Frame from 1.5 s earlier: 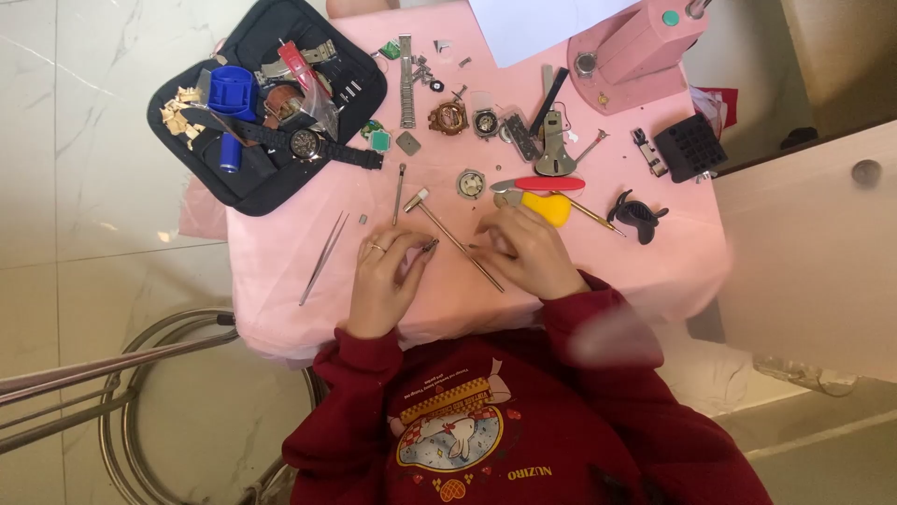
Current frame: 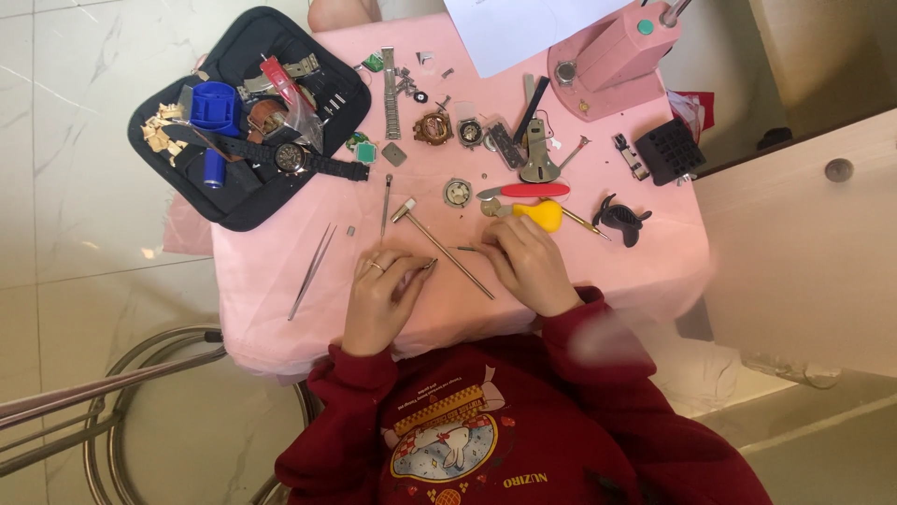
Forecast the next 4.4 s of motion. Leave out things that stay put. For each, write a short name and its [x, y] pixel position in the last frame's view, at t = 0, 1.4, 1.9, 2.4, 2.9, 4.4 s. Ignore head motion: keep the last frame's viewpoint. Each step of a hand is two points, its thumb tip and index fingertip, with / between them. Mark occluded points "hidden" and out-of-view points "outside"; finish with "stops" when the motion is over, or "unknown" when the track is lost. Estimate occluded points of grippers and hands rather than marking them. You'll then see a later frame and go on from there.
small watchmaker's hammer: [443, 250] [443, 250] [443, 250] [443, 250] [443, 250] [475, 248]
thin metal pin punch: [472, 250] [455, 246] [452, 251] [454, 251] [439, 246] [448, 267]
left hand: [428, 273]/[430, 266] [426, 262]/[423, 256] [428, 264]/[428, 257] [427, 265]/[429, 257] [435, 264]/[431, 247] [443, 264]/[449, 255]
right hand: [478, 246]/[485, 242] [460, 241]/[454, 237] [450, 249]/[447, 248] [450, 247]/[447, 246] [435, 244]/[435, 241] [502, 246]/[503, 258]

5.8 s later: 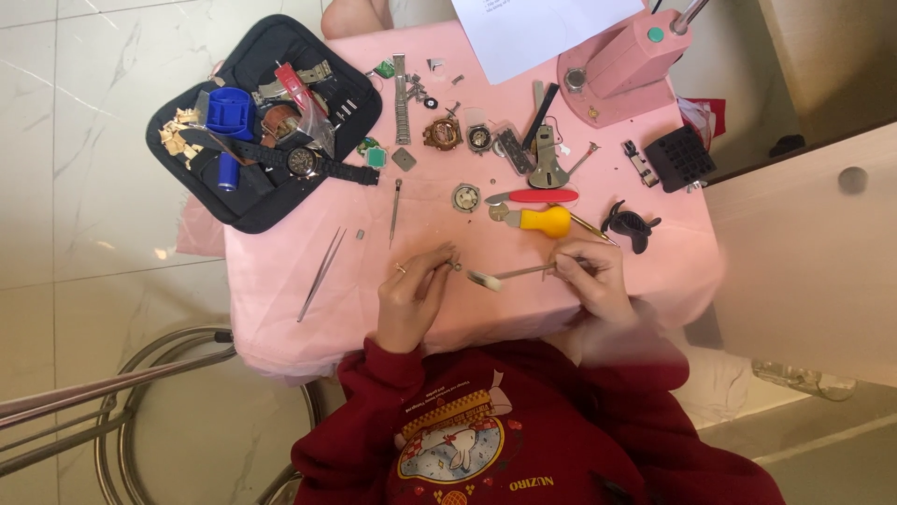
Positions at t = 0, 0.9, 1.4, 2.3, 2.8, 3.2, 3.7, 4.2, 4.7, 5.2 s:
right hand: [554, 255]/[551, 274] [552, 253]/[549, 273] [557, 255]/[554, 267] [580, 254]/[579, 270] [577, 253]/[575, 269] [572, 257]/[571, 273] [575, 263]/[576, 279] [574, 262]/[574, 281] [578, 257]/[577, 271] [576, 255]/[575, 271]

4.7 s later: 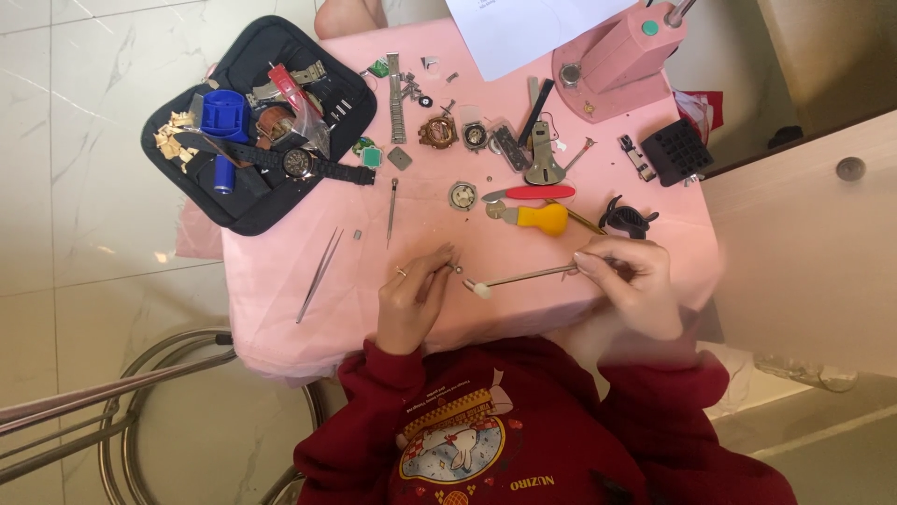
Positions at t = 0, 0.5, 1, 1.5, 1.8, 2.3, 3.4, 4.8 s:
right hand: [576, 256]/[575, 270] [574, 255]/[573, 271] [571, 264]/[572, 284] [569, 264]/[567, 279] [577, 261]/[575, 279] [578, 265]/[577, 285] [579, 266]/[579, 289] [576, 260]/[572, 277]

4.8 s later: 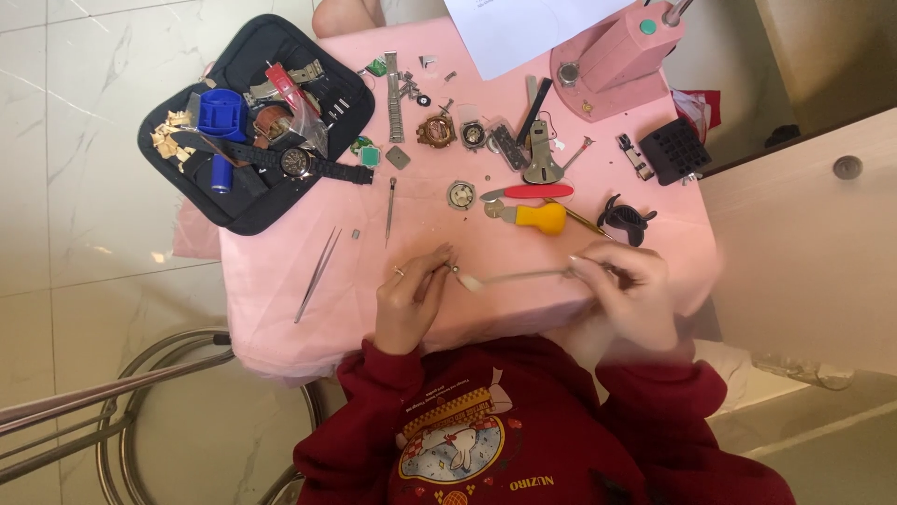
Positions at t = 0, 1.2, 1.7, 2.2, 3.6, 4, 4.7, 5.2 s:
small watchmaker's hammer: [534, 275] [556, 287] [540, 273] [530, 262] [533, 274] [527, 266] [501, 240] [492, 246]
thin metal pin punch: [451, 267] [452, 268] [453, 267] [453, 267] [453, 267] [450, 266] [419, 249] [418, 248]
left hand: [449, 265]/[451, 259] [449, 265]/[451, 259] [449, 266]/[453, 260] [450, 266]/[454, 259] [451, 267]/[453, 261] [451, 265]/[453, 259] [429, 260]/[433, 258] [430, 259]/[433, 256]
right hand: [575, 259]/[572, 277] [578, 264]/[580, 286] [581, 260]/[579, 278] [574, 259]/[573, 275] [574, 261]/[573, 279] [568, 258]/[567, 274] [533, 235]/[531, 246] [518, 249]/[520, 249]

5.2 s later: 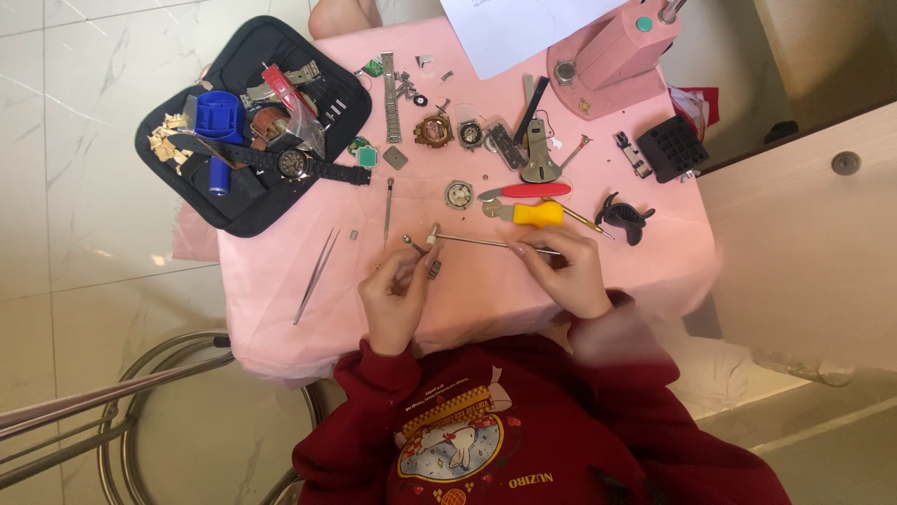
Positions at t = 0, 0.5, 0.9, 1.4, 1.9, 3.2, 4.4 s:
thin metal pin punch: [416, 247] [439, 269] [459, 264] [460, 264] [471, 258] [443, 252] [453, 278]
short metal watch band link piece: [435, 268] [438, 272] [441, 275] [438, 274] [436, 274] [415, 282] [436, 275]
left hand: [428, 257]/[431, 255] [450, 270]/[450, 262] [452, 278]/[452, 266] [442, 277]/[439, 264] [441, 279]/[439, 272] [398, 280]/[395, 254] [436, 283]/[431, 257]
right hand: [516, 248]/[518, 247] [465, 269]/[469, 244] [452, 263]/[456, 255] [454, 260]/[458, 258] [465, 250]/[469, 249] [450, 261]/[437, 251] [442, 290]/[434, 271]

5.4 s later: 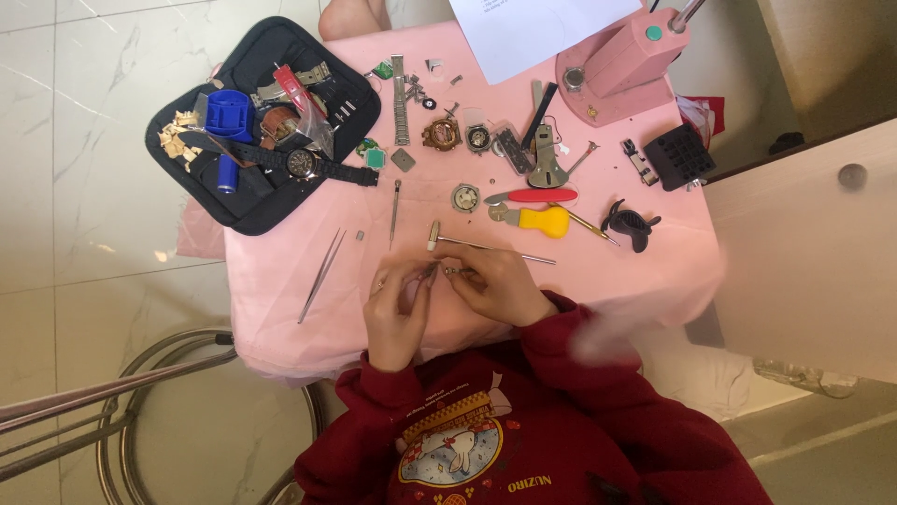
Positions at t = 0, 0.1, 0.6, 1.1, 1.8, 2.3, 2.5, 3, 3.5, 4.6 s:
thin metal pin punch: [465, 274] [465, 275] [460, 269] [463, 259] [467, 262] [464, 267] [461, 268] [460, 269] [452, 269] [441, 262]
right hand: [450, 275]/[436, 253] [449, 278]/[432, 254] [452, 274]/[438, 259] [447, 268]/[449, 259] [464, 261]/[453, 257] [456, 266]/[454, 263] [455, 269]/[453, 267] [455, 267]/[448, 265] [444, 269]/[441, 265] [432, 264]/[433, 262]

